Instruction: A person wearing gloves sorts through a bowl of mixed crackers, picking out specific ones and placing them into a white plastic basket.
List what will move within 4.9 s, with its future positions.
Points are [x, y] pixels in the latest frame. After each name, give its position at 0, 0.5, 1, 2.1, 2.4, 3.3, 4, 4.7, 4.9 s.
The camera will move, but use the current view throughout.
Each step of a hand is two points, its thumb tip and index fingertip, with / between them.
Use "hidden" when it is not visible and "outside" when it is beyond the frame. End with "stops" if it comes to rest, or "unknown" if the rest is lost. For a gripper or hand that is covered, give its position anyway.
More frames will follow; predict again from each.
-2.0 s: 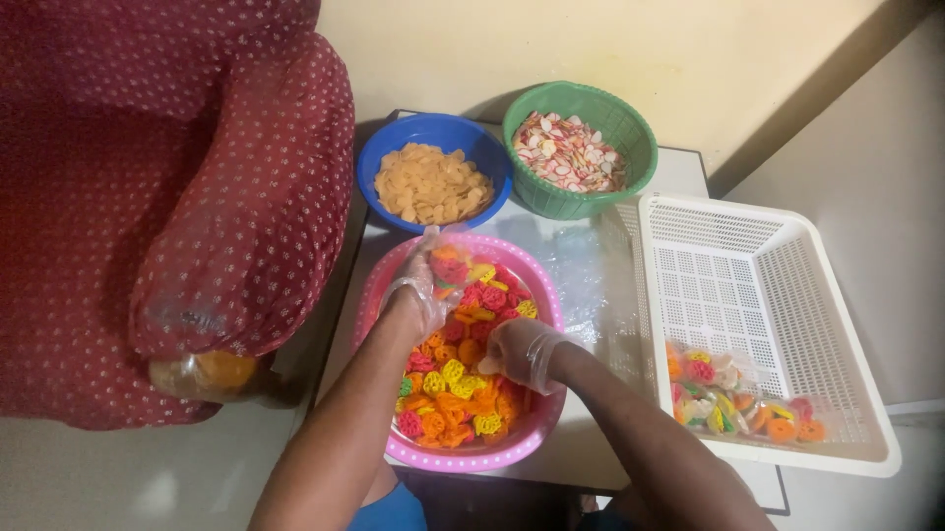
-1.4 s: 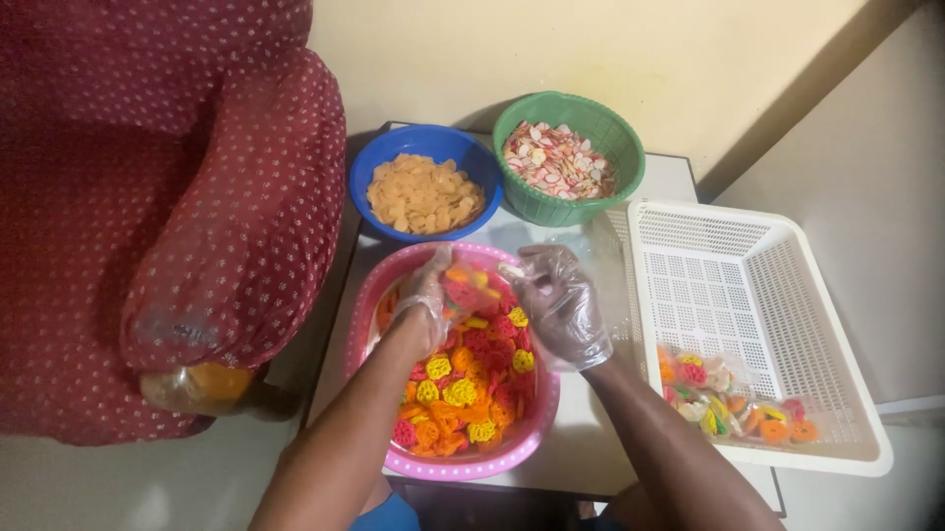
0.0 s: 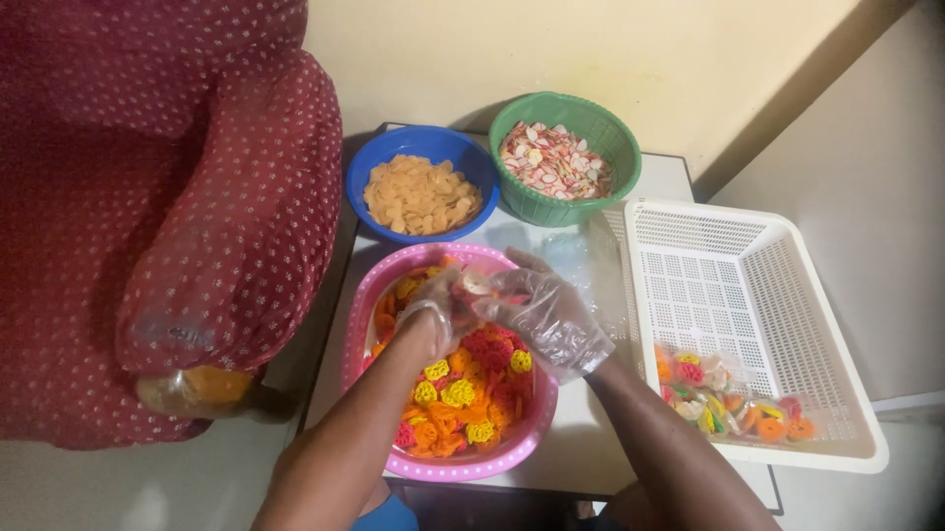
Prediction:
clear plastic bag of mixed crackers: [474, 289] [483, 279] [496, 294] [571, 315] [666, 316] [763, 381] [748, 382] [729, 375] [729, 375]
left hand: [466, 270]/[457, 284] [472, 258]/[466, 267] [471, 243]/[494, 258] [570, 296]/[561, 283] [680, 284]/[674, 272] [794, 348]/[782, 352] [754, 364]/[739, 361] [703, 313]/[706, 302] [615, 278]/[621, 275]
right hand: [492, 302]/[489, 286] [499, 276]/[499, 264] [521, 270]/[518, 272] [598, 290]/[587, 293] [726, 287]/[710, 290] [804, 368]/[797, 371] [797, 374]/[787, 367] [800, 332]/[788, 321] [698, 312]/[692, 297]

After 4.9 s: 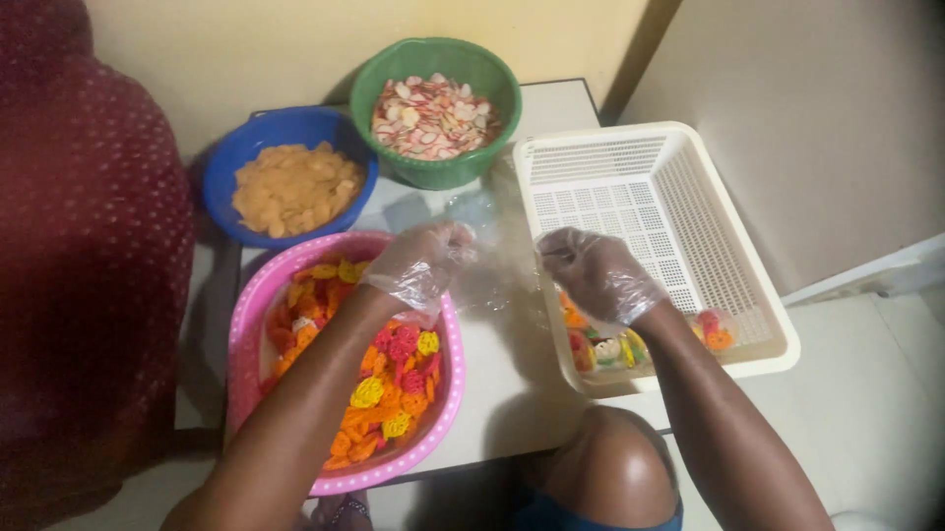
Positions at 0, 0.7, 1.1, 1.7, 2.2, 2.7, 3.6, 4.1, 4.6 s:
small clear plastic bag: hidden hidden hidden hidden [466, 234] [358, 318] [337, 301] [313, 304] [306, 301]
left hand: [461, 255]/[472, 246] [367, 322]/[368, 315] [355, 305]/[362, 298] [333, 317]/[340, 310] [331, 319]/[336, 311] [316, 297]/[314, 283] [325, 312]/[325, 303] [291, 301]/[289, 285] [277, 273]/[269, 270]
right hand: [546, 271]/[541, 253] [441, 285]/[454, 261] [464, 289]/[472, 280] [466, 294]/[473, 278] [459, 254]/[465, 253] [360, 283]/[349, 278] [296, 318]/[287, 274] [338, 266]/[336, 260] [339, 292]/[321, 298]

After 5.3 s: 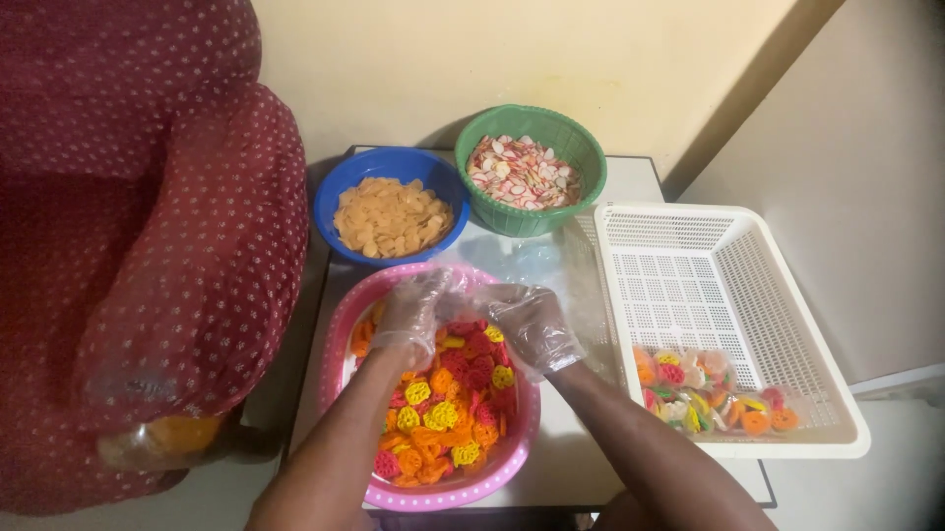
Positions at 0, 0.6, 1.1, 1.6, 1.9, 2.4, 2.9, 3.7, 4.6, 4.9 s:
small clear plastic bag: [465, 299] [455, 294] [455, 301] [455, 301] [452, 300] [386, 267] [389, 270] [396, 274] [442, 303] [445, 308]
left hand: [437, 271]/[430, 277] [420, 276]/[429, 272] [436, 267]/[427, 278] [414, 274]/[425, 282] [407, 260]/[424, 272] [360, 245]/[373, 260] [369, 247]/[377, 261] [375, 249]/[389, 267] [429, 265]/[424, 270] [440, 277]/[435, 279]
right hand: [438, 316]/[439, 289] [474, 296]/[454, 287] [484, 310]/[488, 260] [484, 310]/[494, 270] [475, 310]/[478, 276] [479, 369]/[466, 342] [450, 390]/[445, 351] [456, 364]/[455, 355] [467, 299]/[469, 294] [444, 313]/[448, 300]

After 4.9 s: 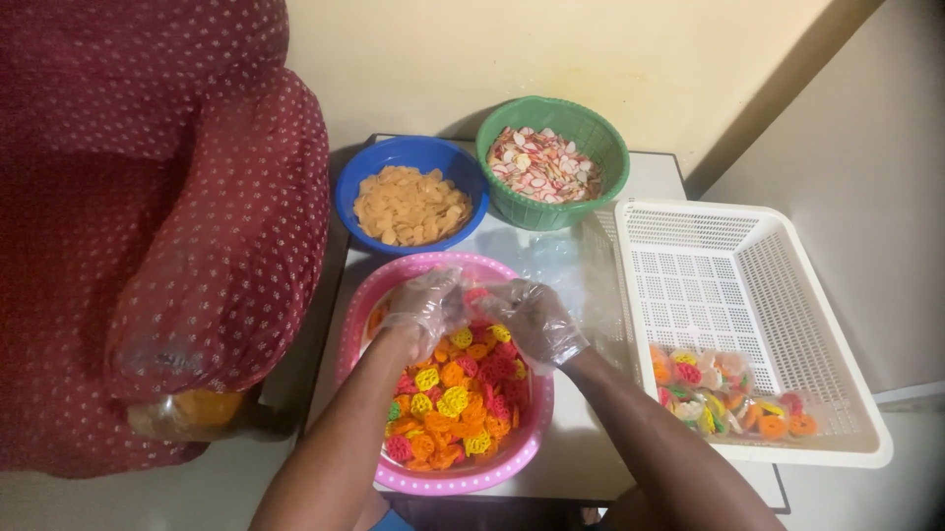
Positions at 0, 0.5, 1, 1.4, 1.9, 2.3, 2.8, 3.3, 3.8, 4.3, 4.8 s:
small clear plastic bag: [464, 298] [465, 299] [455, 291] [446, 285] [442, 289] [443, 288] [445, 290] [455, 297] [468, 304] stops
red flower-shaped cracker: [474, 296] [455, 302] [433, 293] [424, 287] [421, 292] [422, 289] [420, 290] [439, 300] [459, 306] stops
left hand: [460, 267]/[454, 269] [437, 266]/[442, 275] [430, 256]/[434, 267] [421, 246]/[418, 261] [424, 255]/[412, 262] [420, 255]/[409, 262] [415, 256]/[412, 261] [442, 267]/[420, 271] [464, 270]/[450, 278] [445, 257]/[454, 280] [448, 265]/[457, 274]
right hand: [463, 302]/[467, 290] [473, 307]/[458, 293] [509, 269]/[495, 273] [496, 353]/[490, 337] [476, 365]/[484, 351] [484, 346]/[487, 337] [498, 307]/[498, 302] [476, 299]/[484, 294] [484, 299]/[485, 299] [463, 307]/[472, 316] [480, 302]/[479, 305]

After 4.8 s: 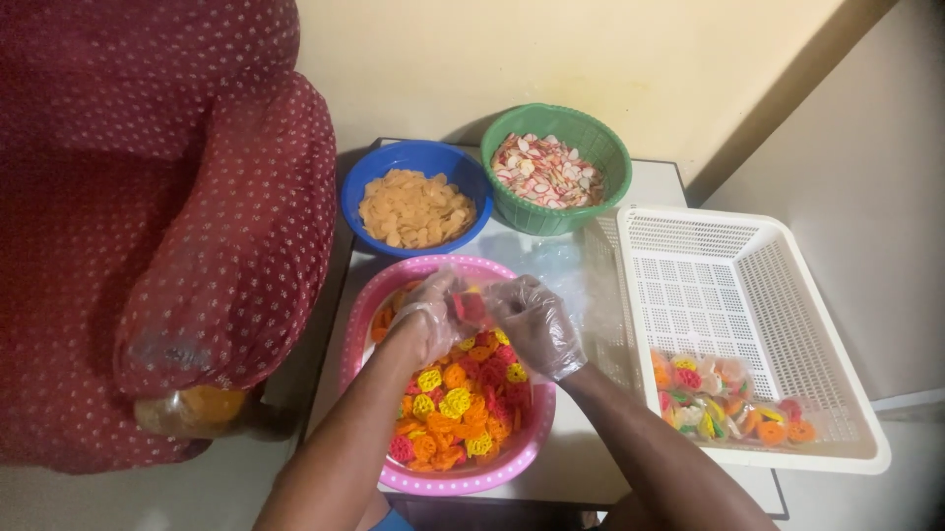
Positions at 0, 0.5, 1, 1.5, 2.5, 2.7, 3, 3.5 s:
small clear plastic bag: [470, 305] [465, 311] [462, 309] [471, 301] [438, 285] stops
red flower-shaped cracker: [462, 307] [459, 312] [457, 309] [456, 301] [425, 284] stops
left hand: [451, 267]/[459, 276] [456, 268]/[459, 272] [459, 269]/[463, 282] [449, 263]/[463, 279] [416, 249]/[405, 264] [414, 252]/[399, 269] stops
right hand: [483, 303]/[481, 306] [475, 320]/[459, 302] [482, 326]/[464, 309] [485, 313]/[468, 295] [496, 334]/[501, 335] [493, 333]/[502, 338] [494, 332]/[504, 336] [506, 327]/[506, 322]

